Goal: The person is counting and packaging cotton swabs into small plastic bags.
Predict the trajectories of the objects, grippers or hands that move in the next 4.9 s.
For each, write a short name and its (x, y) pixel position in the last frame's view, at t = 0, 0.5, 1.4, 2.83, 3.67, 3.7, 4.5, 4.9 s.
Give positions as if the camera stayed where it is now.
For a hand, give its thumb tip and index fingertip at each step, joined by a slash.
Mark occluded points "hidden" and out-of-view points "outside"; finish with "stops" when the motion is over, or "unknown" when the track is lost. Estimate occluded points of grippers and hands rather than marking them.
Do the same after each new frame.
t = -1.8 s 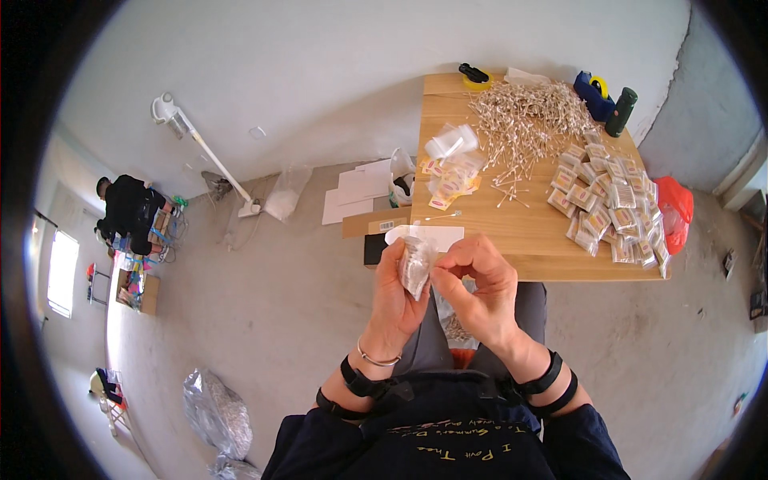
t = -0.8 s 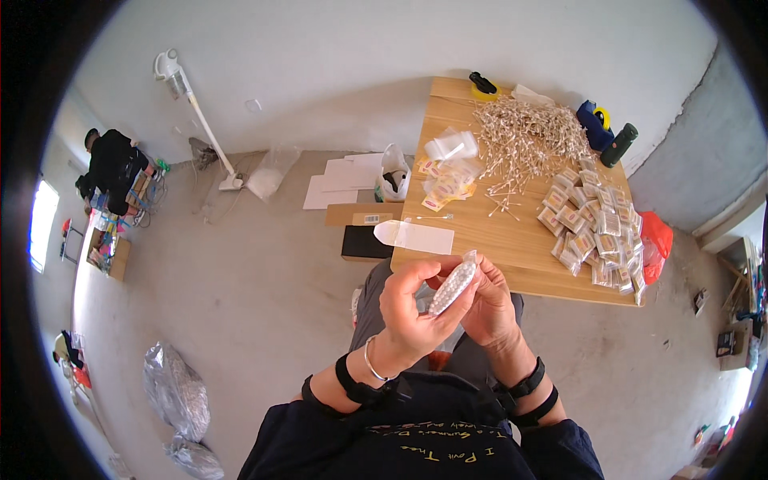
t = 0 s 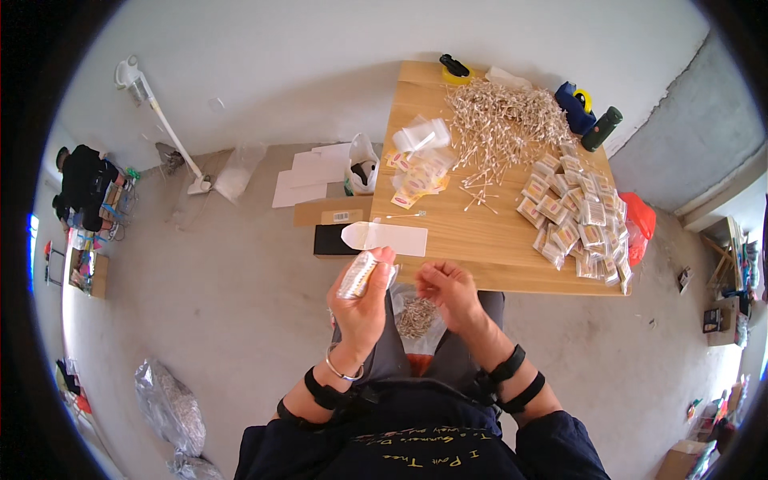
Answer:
small clear bag of cotton swabs: (361, 275) (376, 290) (398, 281) (418, 319) (424, 322) (425, 322) (429, 319) (426, 313)
single wooden cotton swab: (403, 216) (407, 219) (453, 233) stops
left hand: (384, 267)/(382, 253) (394, 290)/(395, 280) (415, 277)/(415, 260) (432, 318)/(438, 288) (425, 307)/(440, 284) (426, 307)/(440, 284) (433, 306)/(445, 282) (441, 312)/(444, 281)
right hand: (429, 266)/(423, 267) (415, 223)/(415, 220) (439, 259)/(441, 247) (449, 318)/(454, 306) (451, 330)/(449, 317) (452, 328)/(449, 317) (461, 321)/(457, 318) (472, 322)/(483, 300)

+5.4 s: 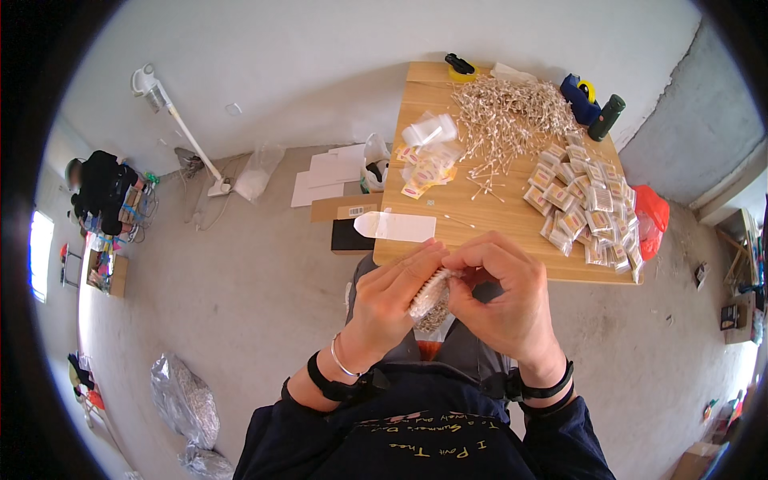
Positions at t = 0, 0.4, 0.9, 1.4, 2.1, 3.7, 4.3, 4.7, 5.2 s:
small clear bag of cotton swabs: (430, 294) (430, 293) (421, 279) (404, 274) (410, 267) (415, 287) (418, 287) (418, 282) (424, 290)
single wooden cotton swab: (460, 221) (460, 221) (460, 221) (457, 222) (453, 232) (438, 291) (438, 288) (455, 284) (449, 291)
left hand: (439, 281)/(439, 253) (441, 282)/(441, 253) (435, 281)/(436, 249) (418, 278)/(417, 263) (419, 269)/(418, 245) (422, 279)/(421, 254) (425, 277)/(424, 251) stops
right hand: (458, 281)/(455, 264) (459, 279)/(455, 260) (465, 284)/(465, 275) (473, 230)/(474, 228) (460, 238)/(460, 236) (440, 296)/(445, 290) (441, 294)/(449, 293) (454, 287)/(468, 288) (450, 290)/(458, 293)

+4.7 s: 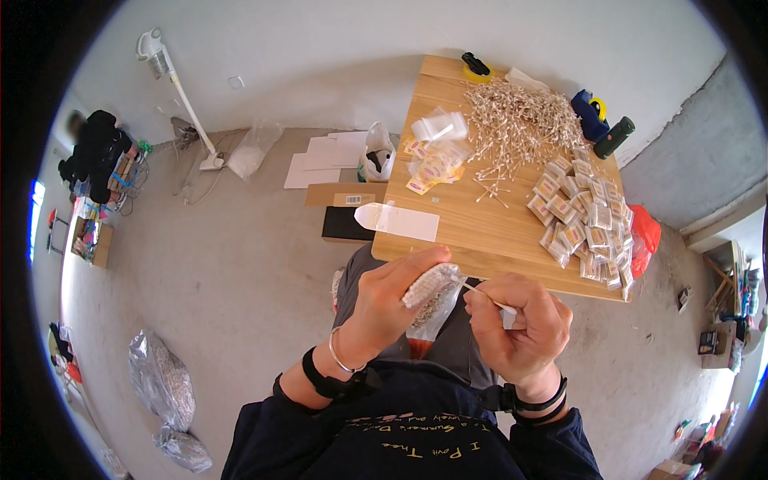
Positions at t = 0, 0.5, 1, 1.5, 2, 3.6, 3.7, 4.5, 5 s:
small clear bag of cotton swabs: (430, 284) (436, 293) (432, 283) (389, 242) (384, 244) (393, 241) (393, 240) (383, 245) (439, 288)
single wooden cotton swab: (486, 295) (477, 301) (473, 290) (508, 259) (454, 311) (448, 322) (444, 324) (477, 272) (489, 274)
left hand: (439, 285)/(442, 254) (443, 281)/(447, 255) (443, 284)/(445, 256) (382, 217)/(397, 210) (359, 216)/(379, 205) (362, 210)/(387, 204) (361, 211)/(386, 204) (379, 225)/(383, 201) (464, 271)/(463, 249)
right hand: (475, 295)/(491, 298) (468, 297)/(479, 302) (465, 290)/(479, 295) (510, 257)/(514, 257) (423, 289)/(423, 278) (418, 281)/(418, 264) (417, 282)/(415, 265) (434, 254)/(424, 249) (462, 266)/(453, 255)

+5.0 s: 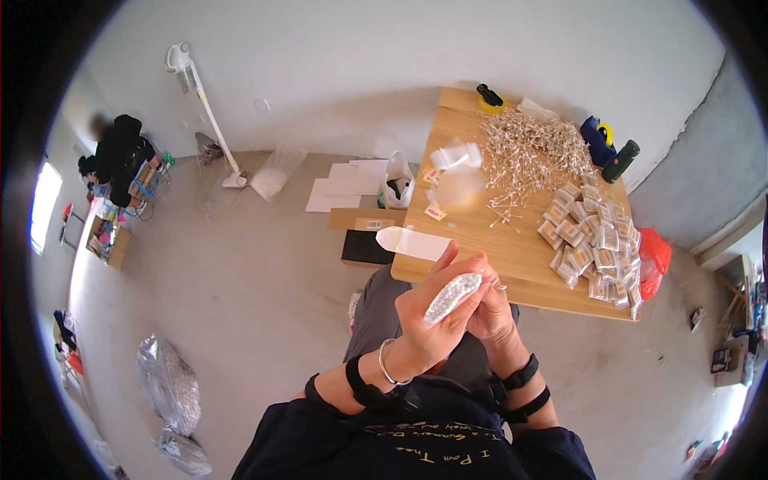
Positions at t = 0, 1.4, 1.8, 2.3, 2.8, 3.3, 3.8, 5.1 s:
small clear bag of cotton swabs: (452, 298) (459, 300) (457, 299) (449, 290) (433, 261) (436, 264) (451, 287) (453, 282)
left hand: (474, 281)/(474, 260) (485, 290)/(481, 266) (483, 287)/(480, 265) (478, 281)/(476, 260) (450, 248)/(448, 232) (458, 257)/(454, 237) (471, 274)/(468, 252) (472, 273)/(469, 253)
right hand: (474, 280)/(466, 270) (483, 291)/(478, 271) (484, 293)/(473, 270) (484, 288)/(470, 262) (475, 270)/(474, 266) (472, 273)/(466, 267) (473, 275)/(465, 264) (472, 266)/(469, 257)

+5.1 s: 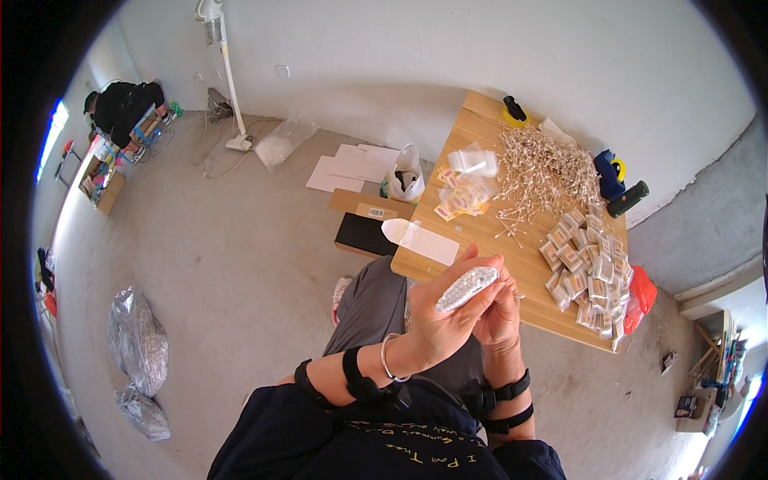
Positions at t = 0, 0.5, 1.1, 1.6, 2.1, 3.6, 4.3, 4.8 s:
small clear bag of cotton swabs: (467, 288) (465, 287) (464, 279) (467, 293) (460, 299) (448, 263) stops
single wooden cotton swab: (516, 295) (516, 294) (514, 297) (514, 293) (523, 318) (500, 309) (504, 314) (505, 313)
left hand: (491, 283)/(493, 263) (489, 282)/(490, 260) (489, 276)/(480, 254) (490, 285)/(477, 272) (484, 298)/(474, 276) (456, 241)/(463, 242) (467, 248)/(472, 248) (469, 251)/(474, 248)
right hand: (486, 275)/(484, 265) (488, 276)/(481, 263) (488, 273)/(477, 267) (489, 271)/(482, 257) (490, 286)/(488, 278) (473, 294)/(475, 280) (477, 298)/(481, 284) (478, 296)/(482, 287)

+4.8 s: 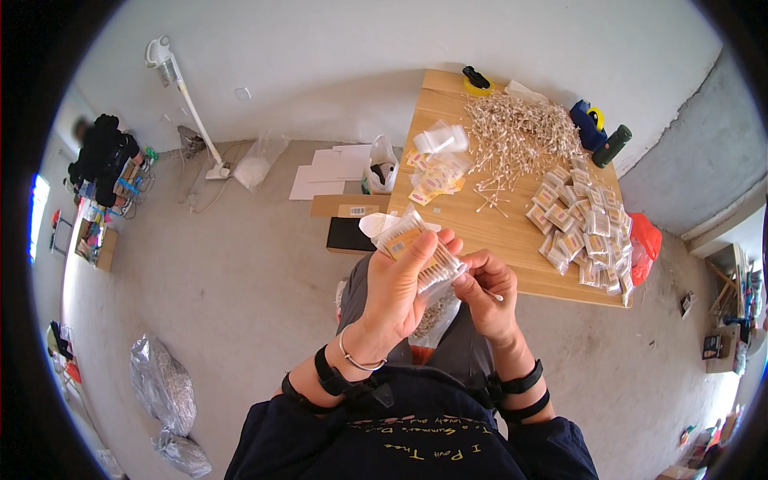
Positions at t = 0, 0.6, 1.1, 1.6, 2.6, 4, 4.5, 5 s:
small clear bag of cotton swabs: (421, 252) (424, 256) (430, 258) (445, 286) (464, 306) (448, 300) (425, 304) (423, 303)
single wooden cotton swab: (487, 292) (482, 298) (488, 301) (492, 295) hidden (507, 272) (496, 286) (492, 333)
left hand: (430, 235)/(439, 231) (438, 239)/(443, 235) (445, 245)/(452, 241) (474, 287)/(455, 269) (485, 303)/(471, 285) (465, 294)/(451, 276) (438, 298)/(428, 285) (437, 295)/(431, 283)
right hand: (454, 279)/(458, 269) (454, 277)/(460, 271) (460, 277)/(465, 272) (462, 286)/(460, 274) (474, 300)/(463, 287) (526, 245)/(501, 263) (531, 293)/(498, 300) (485, 337)/(483, 319)

